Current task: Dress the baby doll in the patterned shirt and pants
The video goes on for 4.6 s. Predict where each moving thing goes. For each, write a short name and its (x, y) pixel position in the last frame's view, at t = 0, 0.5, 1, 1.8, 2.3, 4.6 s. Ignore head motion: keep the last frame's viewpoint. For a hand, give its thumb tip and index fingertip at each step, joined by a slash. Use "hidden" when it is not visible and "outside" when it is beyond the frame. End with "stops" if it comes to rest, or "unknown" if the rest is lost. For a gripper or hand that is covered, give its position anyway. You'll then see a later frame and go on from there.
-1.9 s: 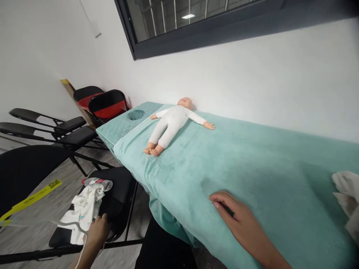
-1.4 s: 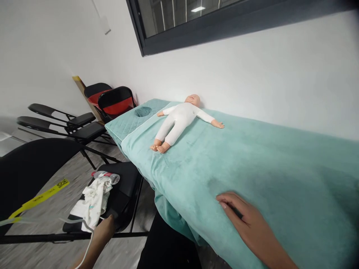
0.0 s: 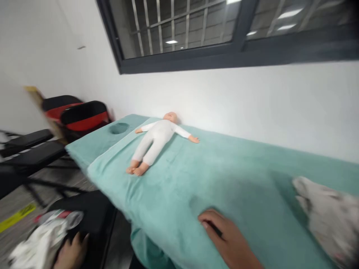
patterned baby pants: (330, 220) (330, 220) outside outside (294, 229) outside
right hand: (203, 222)/(197, 226) (322, 259)/(305, 244) outside outside (225, 211)/(219, 210) outside

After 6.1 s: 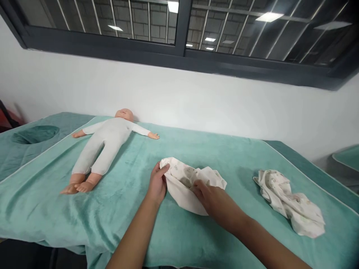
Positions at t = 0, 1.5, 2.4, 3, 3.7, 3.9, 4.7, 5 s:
patterned baby shirt: (188, 185) (167, 190) (168, 184) (183, 158) (189, 175) (189, 191) (176, 166) (175, 161)
left hand: (171, 165)/(170, 162) (162, 176)/(165, 169) (162, 171)/(165, 170) (154, 134)/(170, 119) (113, 146)/(123, 137) (136, 149)/(136, 147) (167, 148)/(167, 148) (167, 151)/(167, 137)
right hand: (195, 191)/(197, 196) (199, 182)/(204, 189) (183, 177)/(189, 182) (206, 149)/(202, 143) (255, 152)/(243, 152) (234, 153)/(235, 158) (183, 152)/(183, 150) (183, 150)/(189, 140)

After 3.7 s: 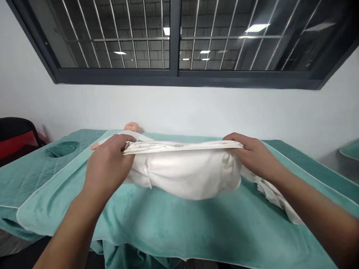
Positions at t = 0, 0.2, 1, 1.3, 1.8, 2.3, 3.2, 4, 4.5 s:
patterned baby shirt: (185, 169) (187, 183) (179, 166) (178, 162) (178, 160) stops
left hand: (129, 148)/(135, 142) (144, 152)/(143, 151) (169, 153)/(170, 153) (170, 155)/(169, 143) (171, 151)/(170, 144) (167, 150)/(168, 141) (164, 152)/(167, 144) (170, 151)/(167, 145) (170, 154)/(166, 148)
right hand: (231, 147)/(223, 148) (220, 150)/(223, 154) (184, 155)/(184, 154) (184, 153)/(189, 144) (184, 150)/(189, 143) (186, 147)/(189, 139) (186, 148)/(188, 142) (185, 148)/(187, 143) (186, 150)/(189, 146)

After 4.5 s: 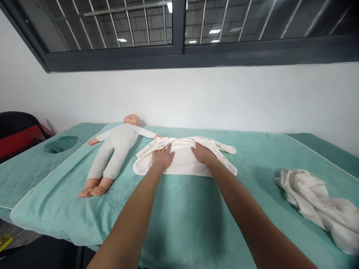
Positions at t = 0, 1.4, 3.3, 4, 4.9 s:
left hand: (174, 152)/(170, 144) (158, 176)/(156, 179) (138, 154)/(135, 148) (143, 154)/(144, 153) (144, 161)/(146, 159)
right hand: (192, 147)/(196, 141) (215, 181)/(208, 180) (166, 146)/(166, 143) (161, 169)/(162, 156) (188, 151)/(194, 145)

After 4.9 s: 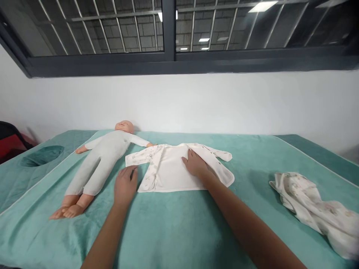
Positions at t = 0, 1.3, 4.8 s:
baby doll: (112, 148) (112, 148) (184, 155)
patterned baby shirt: (177, 167) (183, 166) (155, 170)
left hand: (136, 171)/(139, 168) (137, 183)/(136, 195) (171, 158)/(178, 162)
right hand: (183, 158)/(189, 150) (156, 193)/(155, 189) (185, 134)/(192, 127)

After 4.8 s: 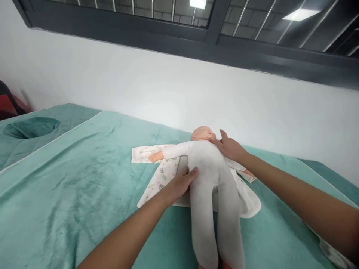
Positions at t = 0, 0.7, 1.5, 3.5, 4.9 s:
baby doll: (209, 166) (207, 173) (214, 179) stops
patterned baby shirt: (171, 178) (179, 181) (177, 182) (260, 199) (258, 203)
left hand: (197, 168)/(200, 172) (172, 163)/(175, 158) (158, 145)/(157, 142) (197, 171)/(195, 157) (199, 165)/(196, 157)
right hand: (211, 139)/(218, 131) (174, 148)/(176, 145) (177, 153)/(180, 150) (213, 167)/(208, 168) (213, 168)/(204, 165)

